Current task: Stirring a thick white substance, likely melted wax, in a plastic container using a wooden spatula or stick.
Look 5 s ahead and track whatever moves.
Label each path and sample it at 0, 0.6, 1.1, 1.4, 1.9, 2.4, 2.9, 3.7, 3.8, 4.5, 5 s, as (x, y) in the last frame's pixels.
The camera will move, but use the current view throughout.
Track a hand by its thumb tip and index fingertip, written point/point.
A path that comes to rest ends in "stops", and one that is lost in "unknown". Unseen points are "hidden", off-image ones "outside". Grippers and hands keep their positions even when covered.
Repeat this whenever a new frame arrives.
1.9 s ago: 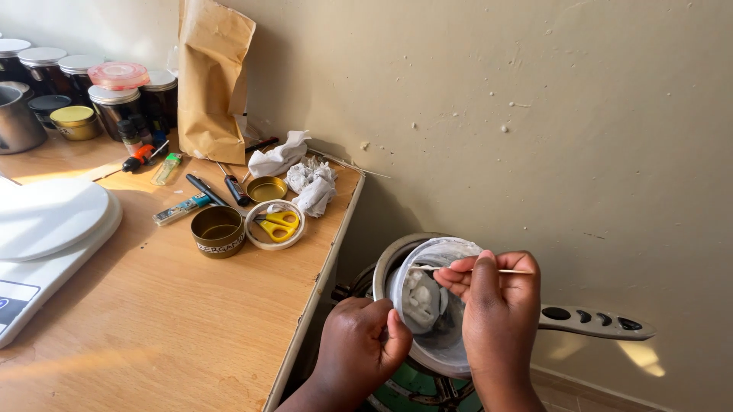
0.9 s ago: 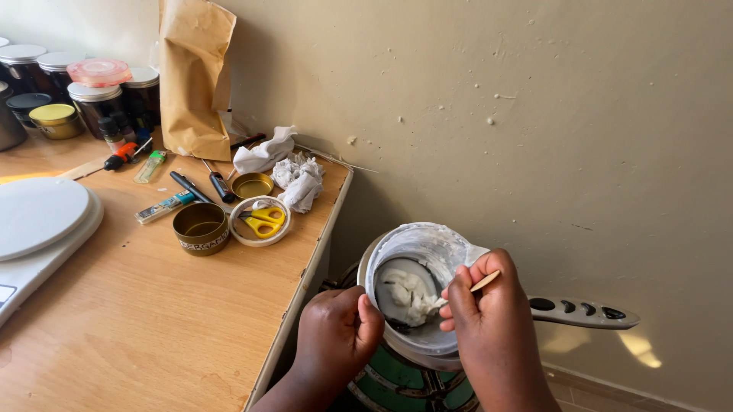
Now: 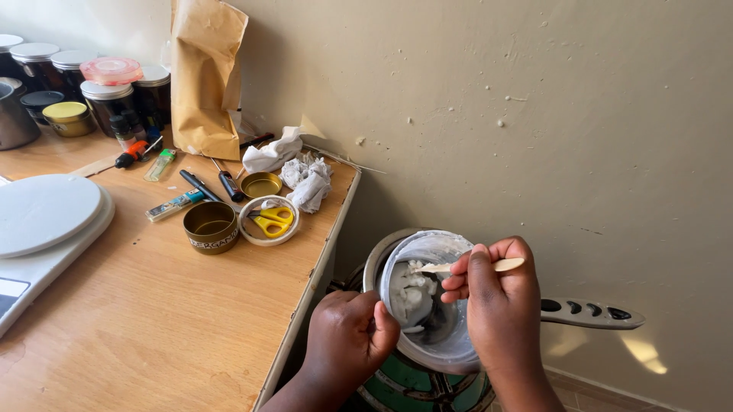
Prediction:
translucent plastic jug: (433, 294) (432, 292) (436, 289) (434, 287) (434, 284) (439, 284) (430, 278) (428, 275) (427, 275) (429, 276) (437, 283)
flat wooden stirring stick: (470, 267) (456, 294) (498, 297) (496, 285) stops
saucepan with long handle: (434, 301) (434, 301) (434, 301) (434, 301) (439, 301) (445, 301) (448, 308) (445, 307) (445, 307) stops
left hand: (382, 304)/(366, 329) (383, 301)/(367, 328) (376, 297)/(361, 327) (373, 296)/(359, 324) (374, 293)/(359, 323) (379, 293)/(366, 321) (368, 286)/(357, 318) (365, 280)/(356, 316) (365, 280)/(356, 316) (368, 279)/(357, 315) (375, 290)/(359, 321)
right hand: (481, 247)/(479, 262) (464, 268)/(463, 291) (519, 276)/(513, 255) (688, 323)/(663, 313) (575, 277)/(572, 291) (565, 276)/(573, 295) (570, 280)/(576, 297) (564, 280)/(572, 295) (564, 279)/(572, 294) (564, 274)/(569, 288) (568, 272)/(566, 273)

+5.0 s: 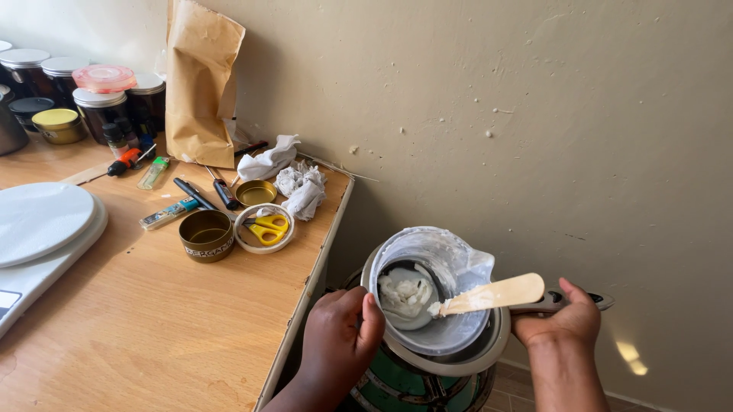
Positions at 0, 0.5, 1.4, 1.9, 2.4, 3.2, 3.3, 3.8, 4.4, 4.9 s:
translucent plastic jug: (431, 291) (430, 295) (427, 303) (430, 303) (429, 303) (427, 304) stops
flat wooden stirring stick: (490, 295) (490, 295) (449, 309) (463, 304) (466, 305) (464, 293) (454, 294) (450, 292) (462, 301) (457, 289)
left hand: (371, 297)/(356, 328) (373, 303)/(361, 329) (383, 310)/(367, 333) stops
right hand: (554, 279)/(552, 279) (558, 311)/(531, 270) (449, 291)/(435, 298) (471, 290)/(456, 286) (484, 287)/(467, 285) (471, 278)/(464, 294) (460, 285)/(452, 299) (457, 283)/(450, 292) (471, 280)/(460, 296) (468, 269)/(458, 279)

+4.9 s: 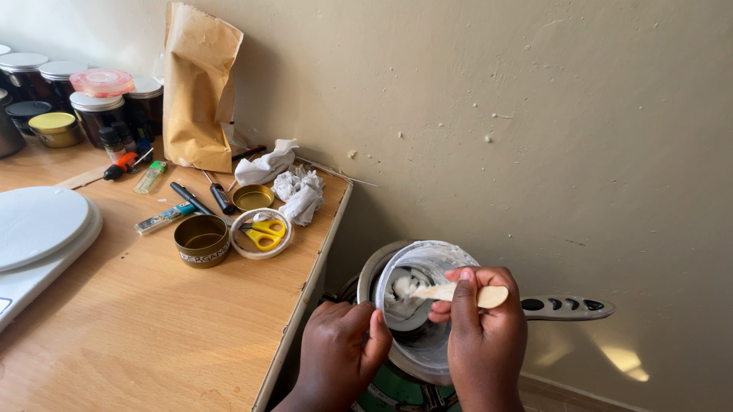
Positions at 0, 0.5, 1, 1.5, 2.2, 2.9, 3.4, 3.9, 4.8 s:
flat wooden stirring stick: (458, 294) (456, 289) (467, 306) (468, 292) (450, 323) (458, 286) (468, 316) (470, 309) (449, 290)
right hand: (469, 273)/(459, 283) (475, 275)/(454, 285) (485, 277)/(465, 292) (497, 273)/(476, 282) (451, 296)/(439, 324) (483, 277)/(463, 284) (478, 287)/(450, 313) (476, 293)/(458, 302) (472, 264)/(444, 280)

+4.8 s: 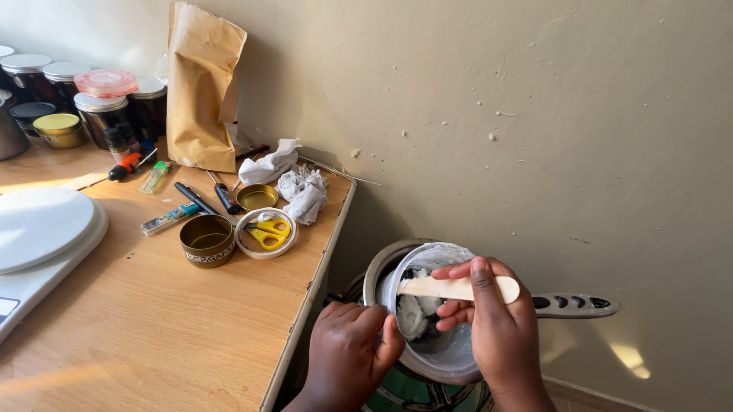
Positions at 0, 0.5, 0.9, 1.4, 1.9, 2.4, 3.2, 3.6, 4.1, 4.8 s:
flat wooden stirring stick: (458, 288) (476, 320) (470, 304) (479, 296) (461, 302) (464, 315) (469, 297) (465, 324) (475, 294) (463, 330)
right hand: (481, 262)/(452, 279) (470, 296)/(457, 313) (483, 275)/(462, 290) (513, 264)/(484, 281) (484, 262)/(462, 290) (445, 297)/(447, 321) (506, 266)/(477, 289) (450, 299)/(456, 335) (488, 274)/(466, 293) (455, 301)/(461, 341)

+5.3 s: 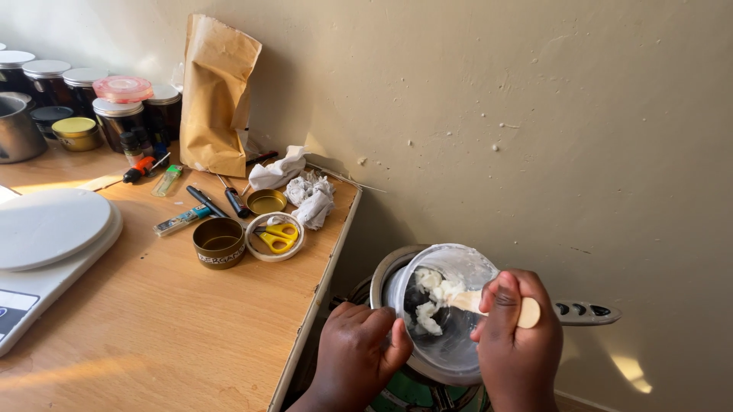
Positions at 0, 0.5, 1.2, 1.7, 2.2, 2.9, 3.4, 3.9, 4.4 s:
translucent plastic jug: (449, 309) (448, 313) (448, 308) (440, 297) (438, 295) (452, 314) stops
flat wooden stirring stick: (491, 306) (481, 297) (489, 316) (499, 314) (459, 306) (505, 312) (519, 321) (460, 305) (505, 305)
left hand: (401, 320)/(383, 342) (404, 322)/(386, 344) (399, 317)/(381, 343) (401, 316)/(384, 305) (406, 320)/(393, 286) (412, 323)/(399, 290) (417, 327)/(401, 293) (418, 326)/(402, 295) (408, 323)/(398, 292)
right hand: (510, 277)/(489, 303) (517, 272)/(490, 288) (500, 290)/(485, 321) (544, 287)/(509, 306) (473, 281)/(449, 300) (527, 278)/(501, 305) (530, 303)/(528, 302) (464, 289)/(445, 281) (516, 293)/(497, 285)

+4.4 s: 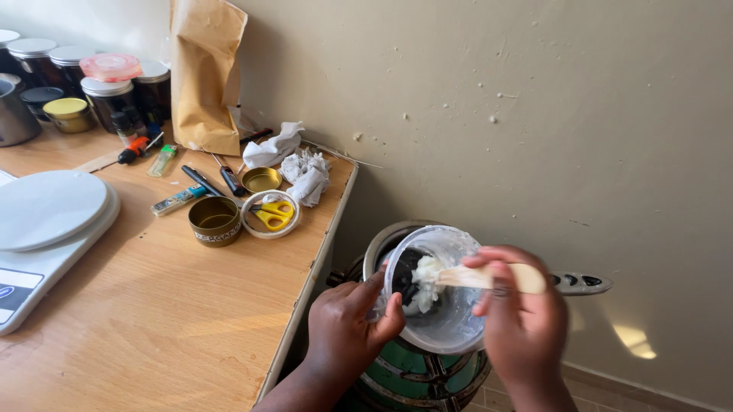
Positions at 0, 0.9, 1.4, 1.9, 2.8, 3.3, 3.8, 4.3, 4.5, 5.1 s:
flat wooden stirring stick: (489, 278) (457, 282) (450, 289) (476, 270) (473, 274) (453, 290) (451, 276) (458, 289) (477, 284) (453, 278)
right hand: (500, 266)/(483, 259) (483, 261)/(459, 263) (461, 270)/(451, 272) (493, 266)/(480, 258) (490, 265)/(475, 261) (467, 271)/(454, 278) (477, 270)/(463, 266) (475, 268)/(460, 279) (486, 270)/(470, 271) (475, 264)/(461, 265)

